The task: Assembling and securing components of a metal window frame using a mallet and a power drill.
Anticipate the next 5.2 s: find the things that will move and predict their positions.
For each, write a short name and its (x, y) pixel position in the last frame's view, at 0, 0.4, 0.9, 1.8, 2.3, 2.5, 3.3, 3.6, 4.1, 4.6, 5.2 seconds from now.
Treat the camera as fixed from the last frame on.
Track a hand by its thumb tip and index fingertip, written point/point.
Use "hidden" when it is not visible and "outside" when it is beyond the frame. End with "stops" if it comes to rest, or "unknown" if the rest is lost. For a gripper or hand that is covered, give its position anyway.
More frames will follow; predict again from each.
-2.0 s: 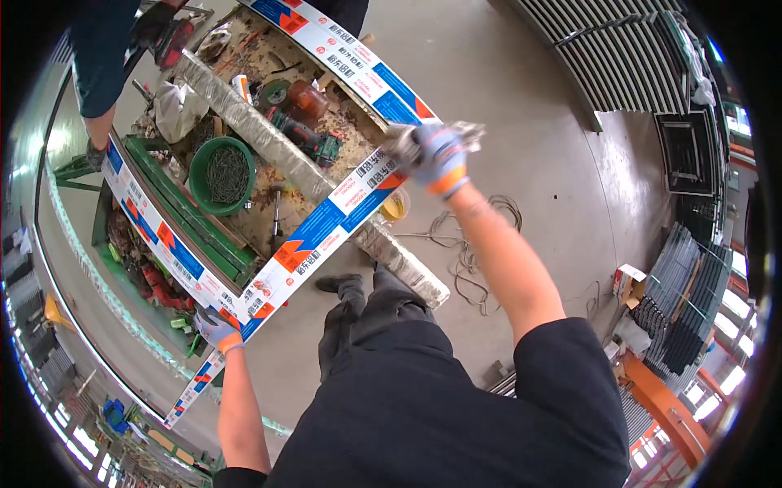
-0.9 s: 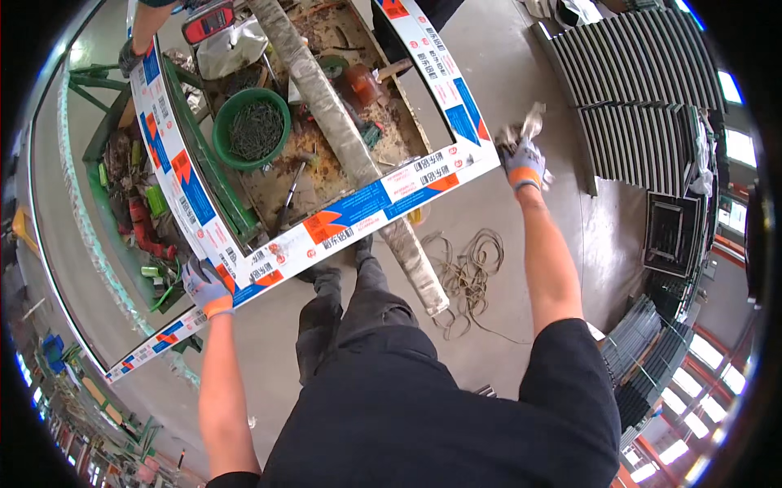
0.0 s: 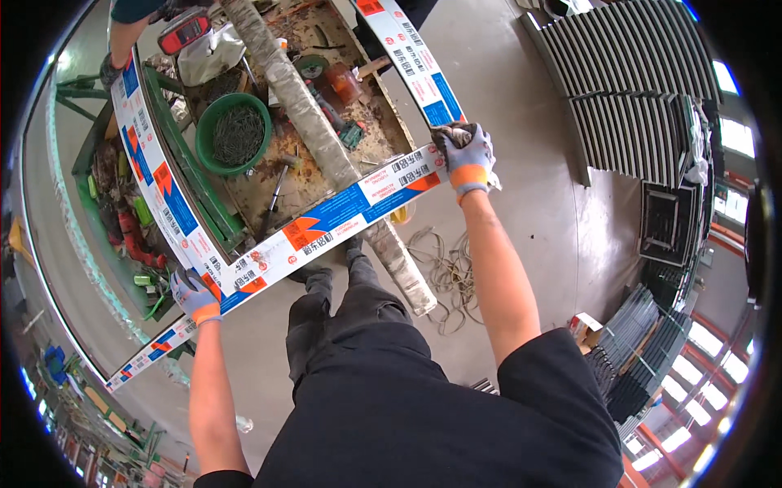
metal window frame with printed protective tape: (159, 183) (158, 184) (163, 178) (158, 172) (154, 174) (156, 179) (158, 171) (156, 171) (134, 175) (114, 175) (113, 165)
dirty white rag: (456, 138) (460, 146) (467, 157) (470, 145) (430, 175) (434, 170) (285, 161) (287, 168) stops
left hand: (188, 272)/(179, 266) (185, 271)/(177, 267) (184, 272)/(175, 268) (186, 266)/(179, 263) (186, 269)/(178, 266) (190, 268)/(180, 265) (198, 264)/(188, 260) (200, 268)/(187, 261) (202, 261)/(192, 257) (203, 265)/(188, 259) (143, 348)/(137, 357)
right hand: (445, 139)/(459, 135) (457, 144)/(468, 138) (463, 148)/(474, 147) (482, 138)/(482, 146) (425, 181)/(433, 170) (437, 177)/(435, 167) (265, 206)/(247, 178) (288, 199)/(281, 177) (221, 262)/(203, 245) (247, 254)/(240, 235) (254, 231)/(257, 221)

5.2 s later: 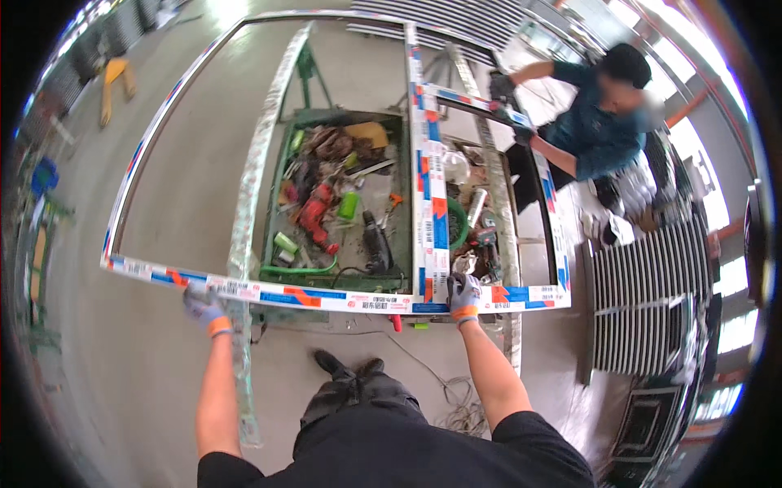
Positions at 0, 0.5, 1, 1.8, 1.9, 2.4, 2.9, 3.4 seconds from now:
metal window frame with printed protective tape: (425, 165) (423, 150) (422, 141) (416, 123) (403, 116) (407, 117) (405, 121) (412, 146)
left hand: (215, 284)/(197, 283) (182, 268)/(170, 291) (178, 277)/(169, 297) (203, 274)/(180, 295) (194, 278)/(173, 300) (198, 274)/(179, 295) stops
right hand: (456, 282)/(459, 278) (446, 283)/(452, 280) (443, 287)/(449, 286) (465, 297)/(469, 288) (464, 288)/(464, 276) (458, 281)/(461, 272) (458, 286)/(463, 283) (457, 279)/(461, 283)

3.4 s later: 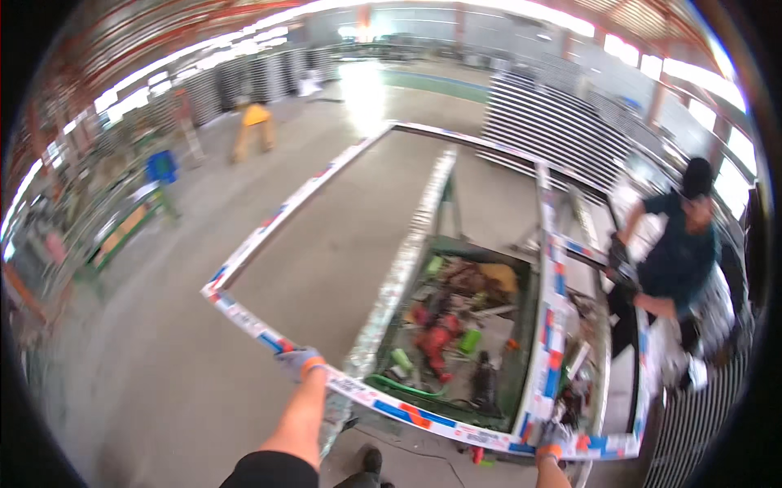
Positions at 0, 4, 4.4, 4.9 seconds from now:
metal window frame with printed protective tape: (550, 299) (549, 273) (551, 273) (559, 293)
left hand: (302, 350)/(279, 355) (305, 350)/(277, 356) (281, 342)/(258, 350) (298, 344)/(281, 352)

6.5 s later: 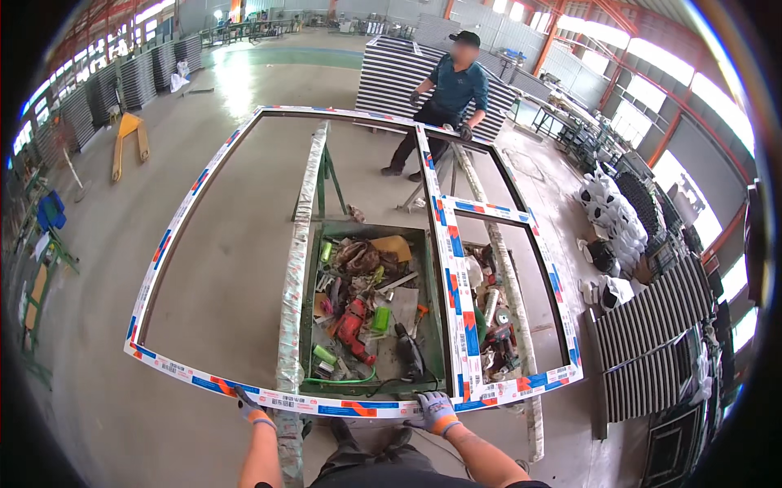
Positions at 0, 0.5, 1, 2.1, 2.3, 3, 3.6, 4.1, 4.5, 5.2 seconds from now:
metal window frame with printed protective tape: (447, 238) (434, 233) (435, 232) (487, 226) (543, 247) (530, 275) (500, 267) (432, 263) (419, 274) (418, 309)
left hand: (235, 386)/(242, 386) (239, 395)/(250, 387) (232, 390)/(247, 382) outside unknown
right hand: (417, 414)/(424, 395) (403, 415)/(411, 396) (404, 414)/(414, 397) (470, 469)/(475, 424) (529, 471)/(539, 424) (696, 353)/(703, 322) (596, 402)/(612, 376) (487, 413)/(474, 404) (476, 420)/(469, 417) (534, 395)/(529, 396)

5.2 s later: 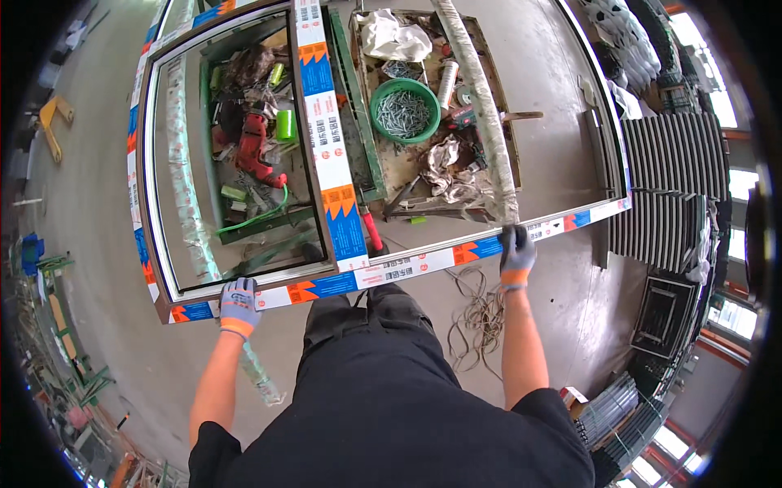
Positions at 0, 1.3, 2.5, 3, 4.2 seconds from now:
metal window frame with printed protective tape: (320, 104) (318, 127) stops
dirty white rag: (442, 162) (433, 270) (197, 299) (273, 304) (318, 295)
left hand: (258, 303)/(251, 283) (308, 314)/(276, 276) (197, 296)/(185, 292) (308, 276)/(305, 266) (360, 276)/(353, 263)
right hand: (510, 227)/(504, 226) (472, 267)/(465, 259) (426, 233)/(432, 221) (427, 230)/(431, 225) (414, 236)/(422, 231)

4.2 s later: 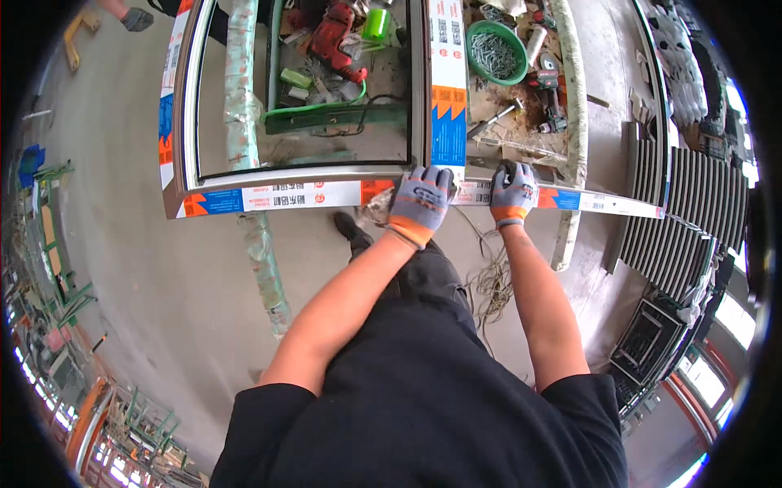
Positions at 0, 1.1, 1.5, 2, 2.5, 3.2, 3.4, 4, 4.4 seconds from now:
dirty white rag: (389, 205) (419, 157) (420, 178) (416, 89) (409, 70) (414, 29) outside (431, 62) outside
left hand: (444, 193)/(441, 176) (433, 141)/(386, 122) (416, 165)/(395, 143) (430, 72)/(393, 70) (426, 40)/(398, 40) (435, 2)/(402, 15) outside (434, 60)/(402, 37) outside
right hand: (502, 168)/(509, 166) (490, 178)/(494, 170) (485, 172)/(491, 171) (492, 171)/(497, 171) (490, 174)/(494, 173) (488, 176)/(495, 173) (487, 172)/(493, 170) (491, 177)/(498, 172) (488, 171)/(495, 165)

